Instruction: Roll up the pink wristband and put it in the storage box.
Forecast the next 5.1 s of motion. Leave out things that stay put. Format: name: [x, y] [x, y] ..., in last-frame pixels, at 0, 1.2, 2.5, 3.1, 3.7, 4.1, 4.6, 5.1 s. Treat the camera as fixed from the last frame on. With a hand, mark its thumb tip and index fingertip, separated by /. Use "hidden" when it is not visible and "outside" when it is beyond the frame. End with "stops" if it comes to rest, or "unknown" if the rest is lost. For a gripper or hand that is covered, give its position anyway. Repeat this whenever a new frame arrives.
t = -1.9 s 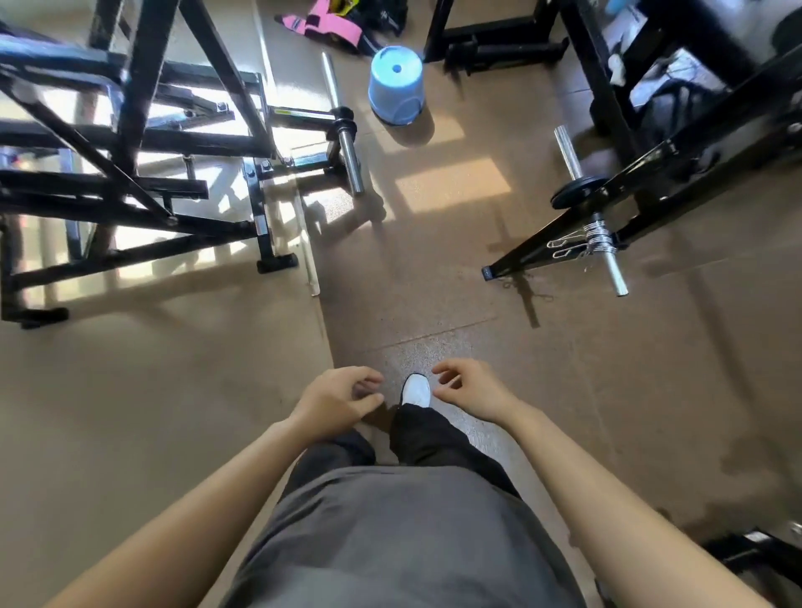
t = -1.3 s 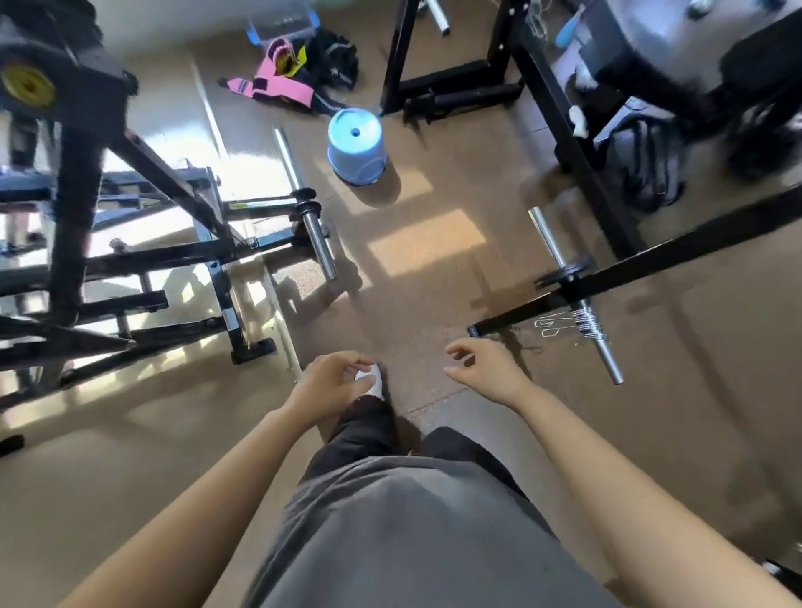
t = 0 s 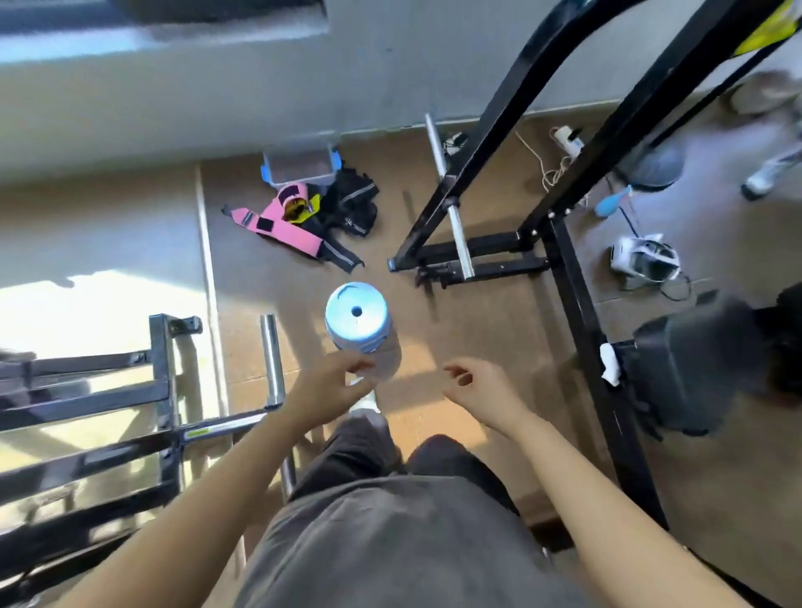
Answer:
pink wristband: [292, 197] [292, 197] [299, 200] [289, 205] [310, 182] [314, 163] [285, 143] [281, 169]
left hand: [370, 382]/[371, 367] [258, 89]/[264, 92] [300, 197]/[291, 183] [292, 194]/[292, 187] [288, 191]/[287, 190] [289, 164]/[285, 163] [268, 139]/[265, 143] [282, 146]/[281, 149]
right hand: [445, 389]/[442, 371] [318, 78]/[319, 75] [315, 201]/[314, 191] [305, 188]/[297, 172] [319, 163]/[323, 162] [330, 154]/[336, 152] [302, 132]/[298, 130] [284, 156]/[277, 147]

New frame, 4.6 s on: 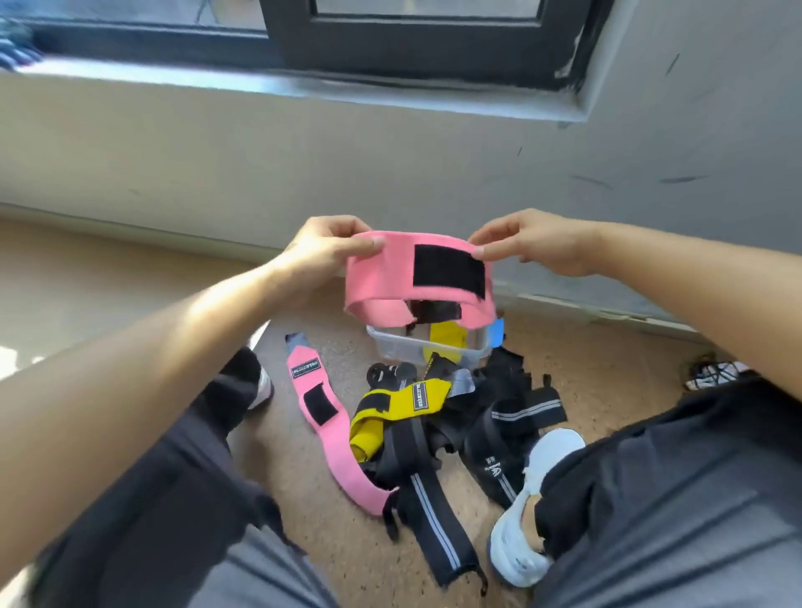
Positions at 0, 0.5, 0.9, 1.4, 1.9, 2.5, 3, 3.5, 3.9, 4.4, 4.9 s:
pink wristband: [422, 270] [385, 318] [452, 314] [414, 340] [467, 320] [467, 367] [476, 378] [481, 385] [478, 368] [510, 314] [468, 326]
pink wristband: [328, 420] [328, 420] [328, 420] [328, 420] [328, 420] [328, 420] [328, 420] [333, 430] [357, 390] [417, 292] [431, 283]
left hand: [386, 244]/[377, 250] [411, 267]/[406, 274] [414, 331]/[399, 333] [443, 318]/[436, 316] [426, 349]/[427, 347] [419, 318]/[426, 313] [348, 366]/[351, 359] [326, 409]/[328, 400] [349, 368]/[340, 367] [401, 280]/[410, 266] [425, 275]/[432, 260]
right hand: [472, 255]/[464, 250] [407, 290]/[400, 268] [503, 283]/[509, 276] [440, 318]/[439, 310] [479, 294]/[481, 291] [446, 350]/[437, 341] [444, 357]/[437, 342] [450, 365]/[444, 346] [445, 335]/[450, 341] [492, 264]/[490, 271] [465, 279]/[459, 270]

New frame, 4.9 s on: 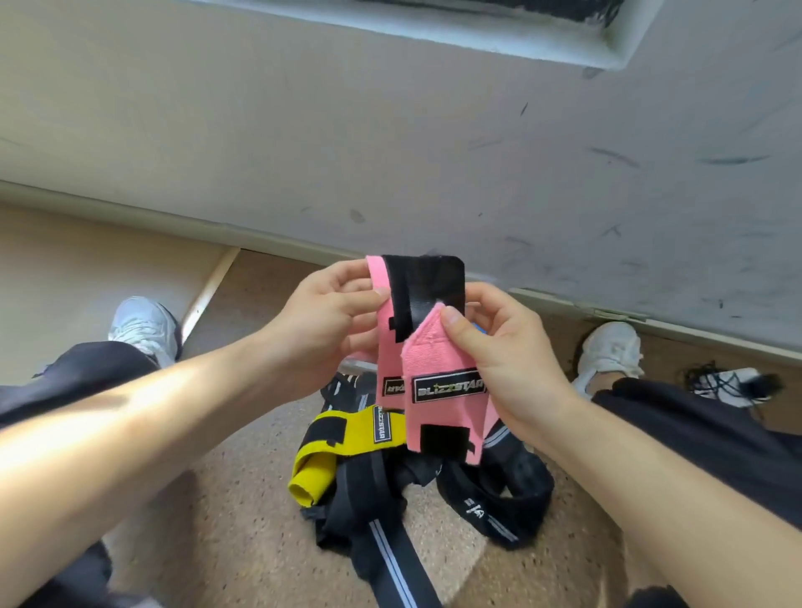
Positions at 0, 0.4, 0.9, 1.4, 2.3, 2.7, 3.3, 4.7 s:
pink wristband: [445, 382] [436, 387] [426, 382] [427, 405] [527, 364] [581, 322] [523, 347] [529, 363]
pink wristband: [392, 313] [376, 312] [379, 289] [388, 299] [493, 290] [504, 300] [527, 274] [543, 264]
left hand: [385, 298]/[396, 274] [387, 298]/[396, 277] [397, 303]/[393, 267] [412, 307]/[404, 298] [430, 225]/[384, 267] [451, 294]/[447, 282] [468, 253]/[471, 260] [474, 237]/[486, 223]
right hand: [442, 312]/[435, 297] [426, 313]/[425, 299] [419, 310]/[446, 295] [430, 301]/[449, 288] [486, 255]/[481, 234] [552, 231]/[527, 218] [472, 281]/[462, 235] [514, 207]/[487, 236]

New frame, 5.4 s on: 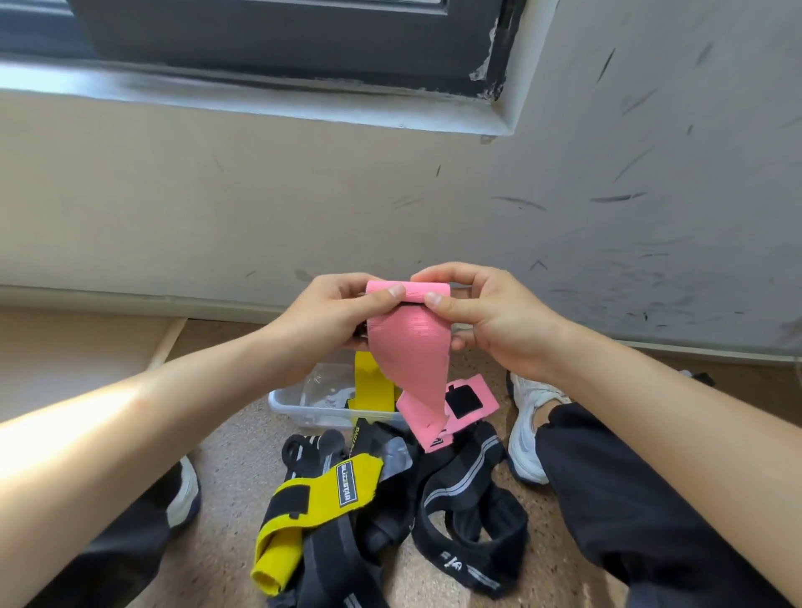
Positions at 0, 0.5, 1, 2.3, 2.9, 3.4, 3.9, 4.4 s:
pink wristband: [461, 406] [465, 403] [468, 401] [472, 401] [475, 404] [467, 418] [466, 421] [464, 424]
pink wristband: [411, 341] [410, 335] [408, 335] [421, 330] [423, 339] [424, 349] [426, 362] [417, 348]
left hand: [399, 290]/[406, 297] [396, 314]/[399, 286] [403, 304]/[404, 293] [411, 307]/[407, 272] [411, 299]/[406, 284] [422, 297]/[432, 285] [417, 286]/[425, 281] [419, 297]/[417, 297]
right hand: [425, 300]/[411, 286] [420, 282]/[409, 292] [417, 311]/[416, 276] [439, 278]/[416, 283] [439, 318]/[425, 267] [449, 285]/[426, 272] [434, 305]/[430, 251] [438, 303]/[427, 271]

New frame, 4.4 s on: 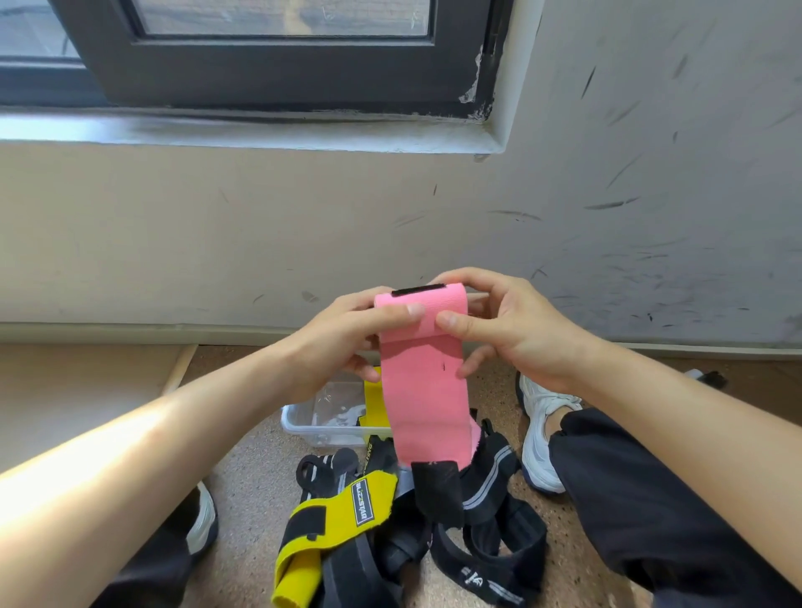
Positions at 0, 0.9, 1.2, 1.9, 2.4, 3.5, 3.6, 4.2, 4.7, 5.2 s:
pink wristband: [475, 436] [469, 426] [417, 309] [424, 292] [422, 309] [418, 377] [423, 370] [417, 361] [428, 345] [421, 336]
left hand: [424, 315]/[422, 314] [420, 306]/[425, 304] [417, 307]/[416, 304] [419, 304]/[430, 301] [420, 329]/[420, 312] [416, 329]/[413, 287] [416, 335]/[412, 283] [416, 318]/[420, 294] [420, 358]/[411, 290] [417, 334]/[415, 293]
right hand: [443, 319]/[430, 289] [441, 305]/[425, 298] [436, 340]/[425, 290] [446, 307]/[430, 283] [439, 327]/[426, 281] [442, 308]/[421, 291] [445, 295]/[418, 292] [441, 345]/[428, 283] [445, 316]/[425, 290] [439, 344]/[426, 279]

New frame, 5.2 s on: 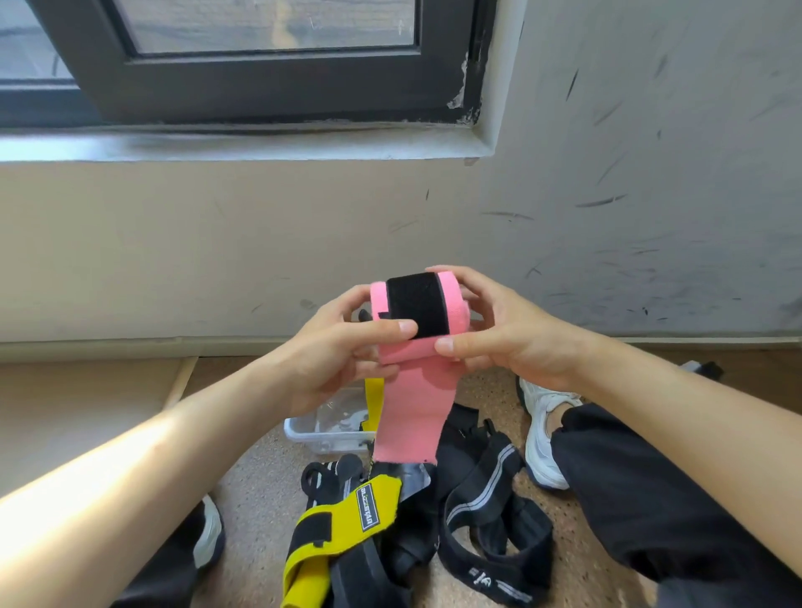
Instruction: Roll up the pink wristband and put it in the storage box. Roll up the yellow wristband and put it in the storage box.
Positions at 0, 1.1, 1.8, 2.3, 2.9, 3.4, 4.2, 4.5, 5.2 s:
pink wristband: [419, 338] [417, 334] [417, 317] [387, 316] [342, 344] [325, 394] [329, 403] stops
yellow wristband: [337, 523] [337, 523] [337, 523] [337, 523] [337, 523] [337, 523] [360, 520] [336, 541] [288, 537]
yellow wristband: [373, 404] [373, 404] [373, 404] [373, 404] [373, 404] [373, 404] [385, 406] [398, 431] [454, 505]
left hand: [415, 336]/[411, 296] [408, 333]/[401, 284] [404, 327]/[401, 297] [378, 320]/[359, 306] [334, 348]/[332, 340] [307, 425]/[289, 398] [373, 523]/[365, 479] [363, 517]/[346, 510] [297, 500]/[285, 503]
right hand: [436, 345]/[421, 282] [445, 288]/[411, 299] [441, 337]/[426, 270] [413, 305]/[405, 300] [340, 355]/[351, 324] [314, 396]/[345, 389] [413, 402]/[419, 406] [427, 447]/[439, 442] [488, 509]/[492, 494]

